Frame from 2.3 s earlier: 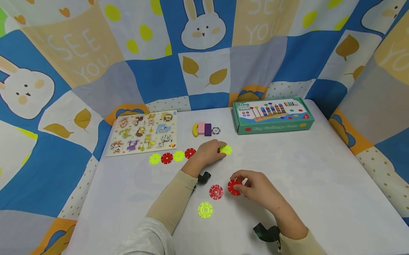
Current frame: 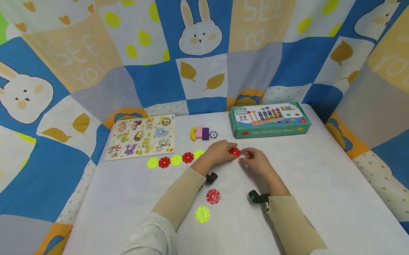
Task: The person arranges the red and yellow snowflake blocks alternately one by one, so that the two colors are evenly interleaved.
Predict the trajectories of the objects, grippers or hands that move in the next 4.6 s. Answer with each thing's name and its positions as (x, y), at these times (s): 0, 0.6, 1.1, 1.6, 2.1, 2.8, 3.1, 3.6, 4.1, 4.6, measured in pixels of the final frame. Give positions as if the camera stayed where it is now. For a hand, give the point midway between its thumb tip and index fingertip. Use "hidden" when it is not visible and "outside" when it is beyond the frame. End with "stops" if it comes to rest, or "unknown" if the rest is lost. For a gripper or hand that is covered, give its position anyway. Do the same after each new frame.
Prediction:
yellow snowflake block: (202, 214) (202, 214) (199, 216) (215, 191) (249, 151) stops
red snowflake block: (213, 196) (213, 196) (213, 196) (213, 196) (213, 196) (213, 196) (213, 196) (213, 196) (212, 198) (242, 176)
left hand: (238, 152) (237, 153) (237, 153) (237, 153) (237, 154) (238, 153) (248, 151) stops
right hand: (242, 156) (206, 208) (203, 218) (217, 190) (251, 149) (251, 152) (253, 153) (236, 191) (213, 202) (243, 173)

